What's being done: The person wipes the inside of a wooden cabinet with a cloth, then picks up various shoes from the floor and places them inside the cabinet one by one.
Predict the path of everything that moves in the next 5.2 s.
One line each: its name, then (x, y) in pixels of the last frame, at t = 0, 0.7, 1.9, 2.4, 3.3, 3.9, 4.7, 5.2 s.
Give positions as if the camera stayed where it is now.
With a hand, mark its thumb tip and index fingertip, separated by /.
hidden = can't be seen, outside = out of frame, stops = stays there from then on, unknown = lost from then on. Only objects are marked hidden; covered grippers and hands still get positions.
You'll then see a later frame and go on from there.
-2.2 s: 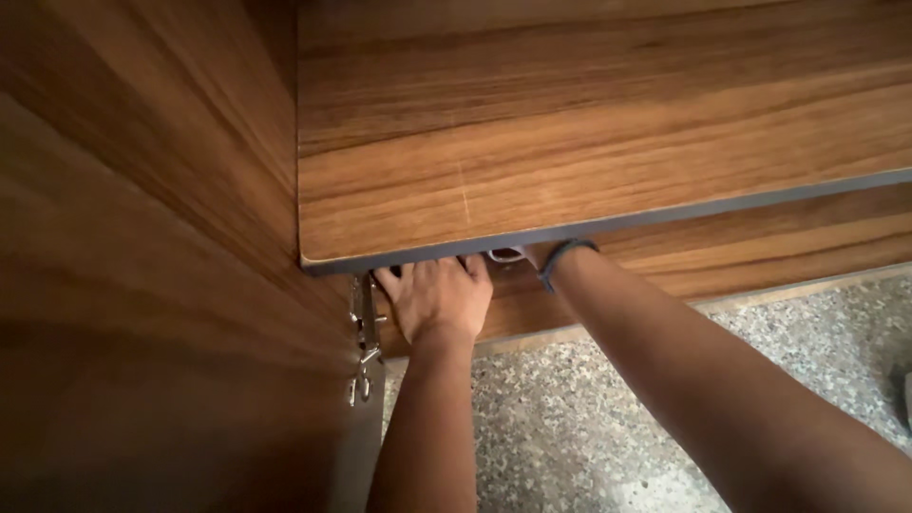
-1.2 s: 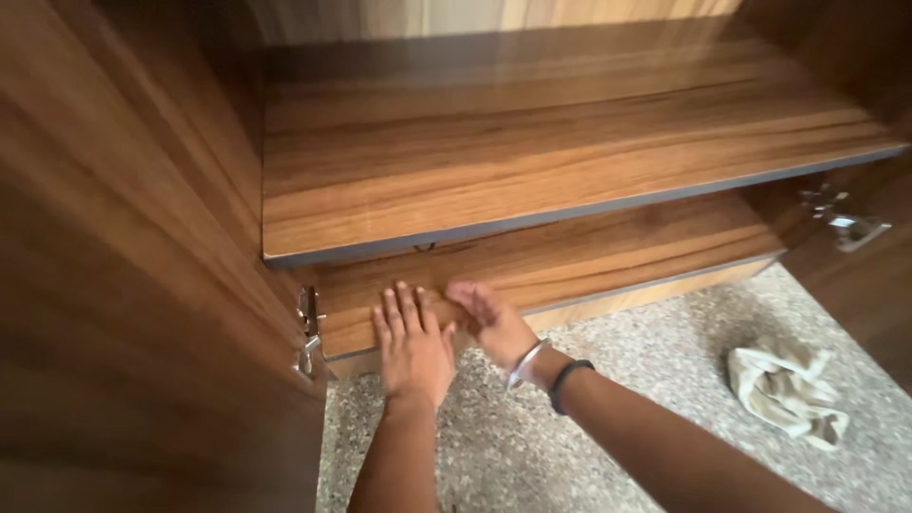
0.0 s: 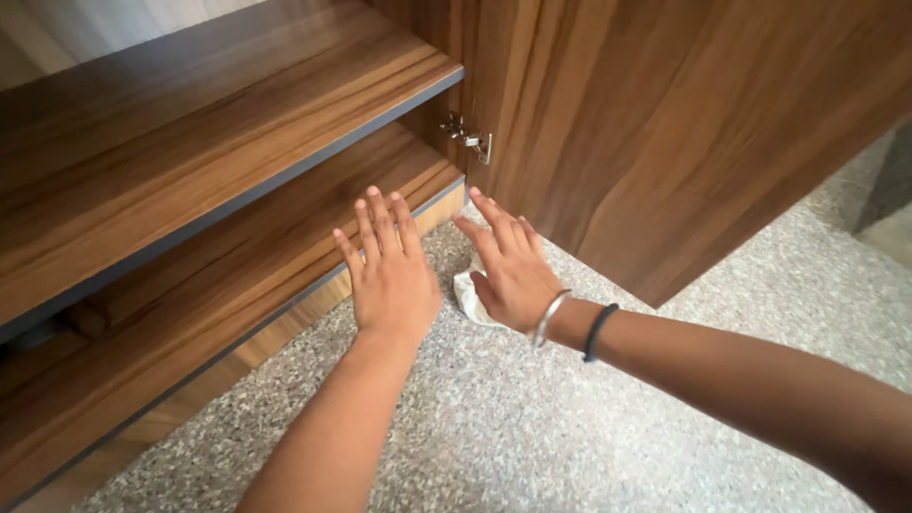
left hand: (423, 261)/(392, 197) (451, 286)/(435, 233) (762, 345)/(784, 291) (911, 453)/outside outside outside outside outside
right hand: (478, 279)/(459, 218) (490, 289)/(479, 239) (823, 374)/(841, 304) outside outside outside outside outside

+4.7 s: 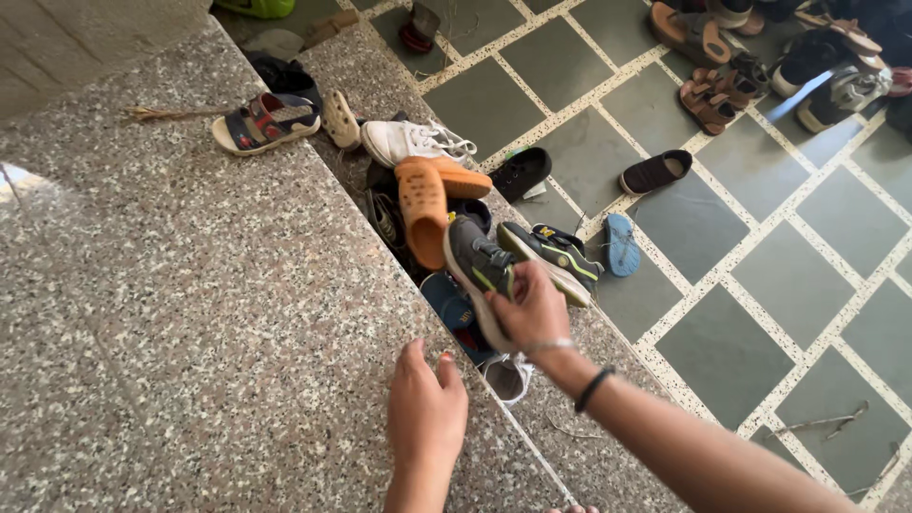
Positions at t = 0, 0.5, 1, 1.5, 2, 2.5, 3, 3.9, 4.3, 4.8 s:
gray sneaker with lime green trim: (482, 278) (397, 312) (403, 338) (403, 338) (403, 338) (403, 338) (403, 338) (403, 338) (403, 338) hidden
gray sneaker with lime green trim: (554, 259) (554, 259) (554, 259) (524, 265) (357, 278) (179, 494) (232, 441) outside outside outside
left hand: (444, 352)/(416, 338) (401, 354)/(399, 350) (453, 364)/(423, 318) (458, 362)/(433, 307) (361, 406)/(316, 358) (203, 497)/(216, 448) (212, 482)/(232, 451) outside outside outside
right hand: (489, 297)/(512, 279) (422, 376)/(408, 343) (526, 283)/(538, 250) (530, 282)/(556, 248) (414, 330)/(426, 270) outside/(216, 504) (289, 451)/(286, 388) outside outside unknown

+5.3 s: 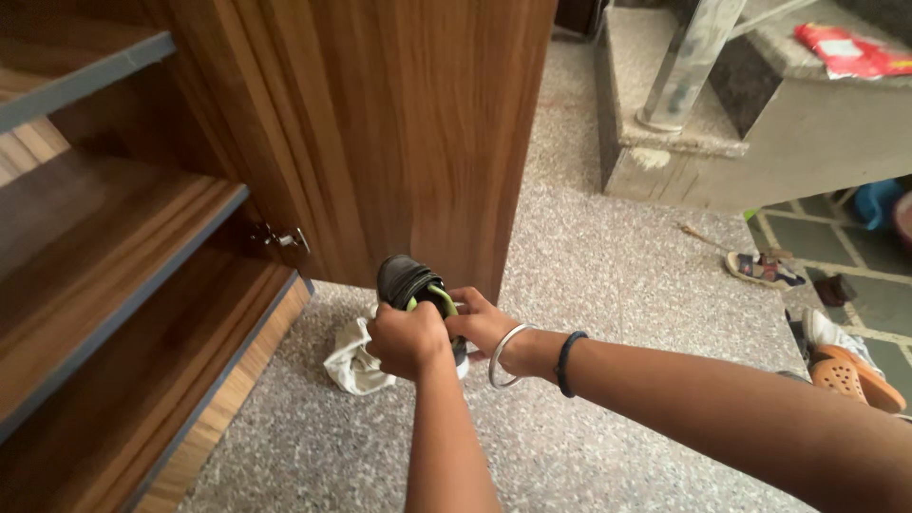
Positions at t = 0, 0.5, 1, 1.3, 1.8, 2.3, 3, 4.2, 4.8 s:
gray sneaker with lime green trim: (420, 299) (219, 328) (55, 491) outside outside outside outside hidden hidden
left hand: (416, 309)/(400, 308) (267, 338)/(227, 331) (122, 475)/(76, 491) outside outside outside outside outside outside
right hand: (440, 322)/(443, 296) (290, 330)/(286, 317) (134, 467)/(152, 448) outside/(91, 506) outside outside outside outside outside

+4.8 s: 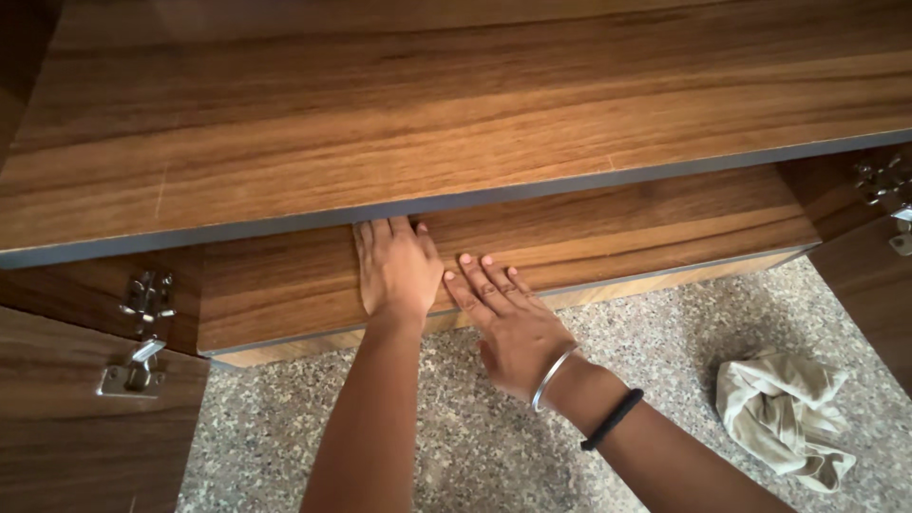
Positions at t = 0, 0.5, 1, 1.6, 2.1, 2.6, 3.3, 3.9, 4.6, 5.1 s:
left hand: (422, 226)/(390, 200) (434, 233)/(404, 208) (447, 287)/(418, 242) (369, 208)/(342, 193) (351, 183)/(344, 182) (384, 192)/(374, 190) (484, 344)/(475, 273) (581, 464)/(594, 338) outside unknown
right hand: (487, 342)/(457, 272) (493, 342)/(458, 274) (494, 361)/(454, 285) (488, 372)/(451, 296) (488, 365)/(452, 289) (499, 371)/(456, 295) (594, 395)/(554, 320) (740, 511)/(722, 405) outside unknown

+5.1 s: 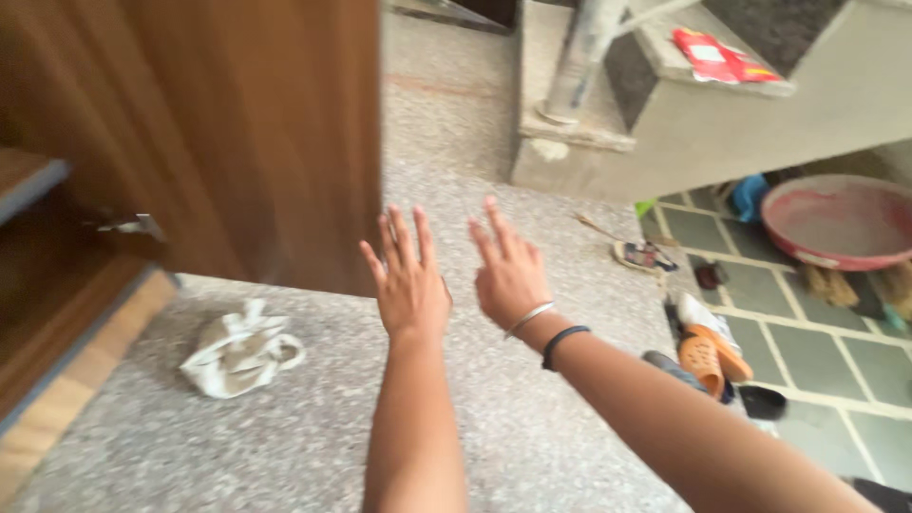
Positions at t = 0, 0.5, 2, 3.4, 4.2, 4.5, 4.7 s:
gray sneaker with lime green trim: (670, 370) (670, 370) (649, 321) (284, 360) outside outside outside
left hand: (430, 266)/(418, 205) (564, 254)/(568, 200) (618, 305)/(596, 266) (284, 359)/(281, 367) (13, 474)/(25, 466) outside outside
right hand: (486, 274)/(475, 221) (594, 276)/(576, 234) (647, 328)/(643, 304) (310, 382)/(335, 356) (59, 454)/(85, 464) outside outside

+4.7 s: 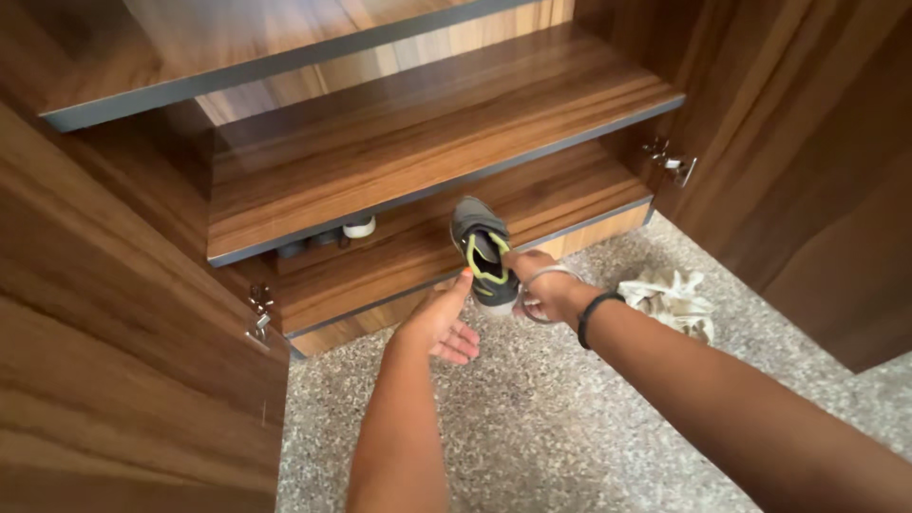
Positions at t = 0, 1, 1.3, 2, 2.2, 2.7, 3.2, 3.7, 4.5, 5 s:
gray sneaker with lime green trim: (484, 254) (393, 234) (380, 237) hidden hidden hidden hidden hidden (379, 217) hidden
left hand: (465, 272)/(466, 289) (401, 276)/(396, 266) (398, 301)/(376, 274) (399, 288)/(380, 279) (393, 296)/(380, 279) (388, 299)/(377, 279) (388, 300)/(379, 279) (388, 324)/(375, 280) (512, 285)/(479, 240) outside
right hand: (502, 258)/(499, 272) (395, 269)/(405, 233) (378, 255)/(398, 221) (402, 239)/(403, 234) (407, 248)/(412, 243) (357, 244)/(365, 239) (382, 246)/(383, 238) (413, 281)/(409, 231) (532, 283)/(532, 221) outside

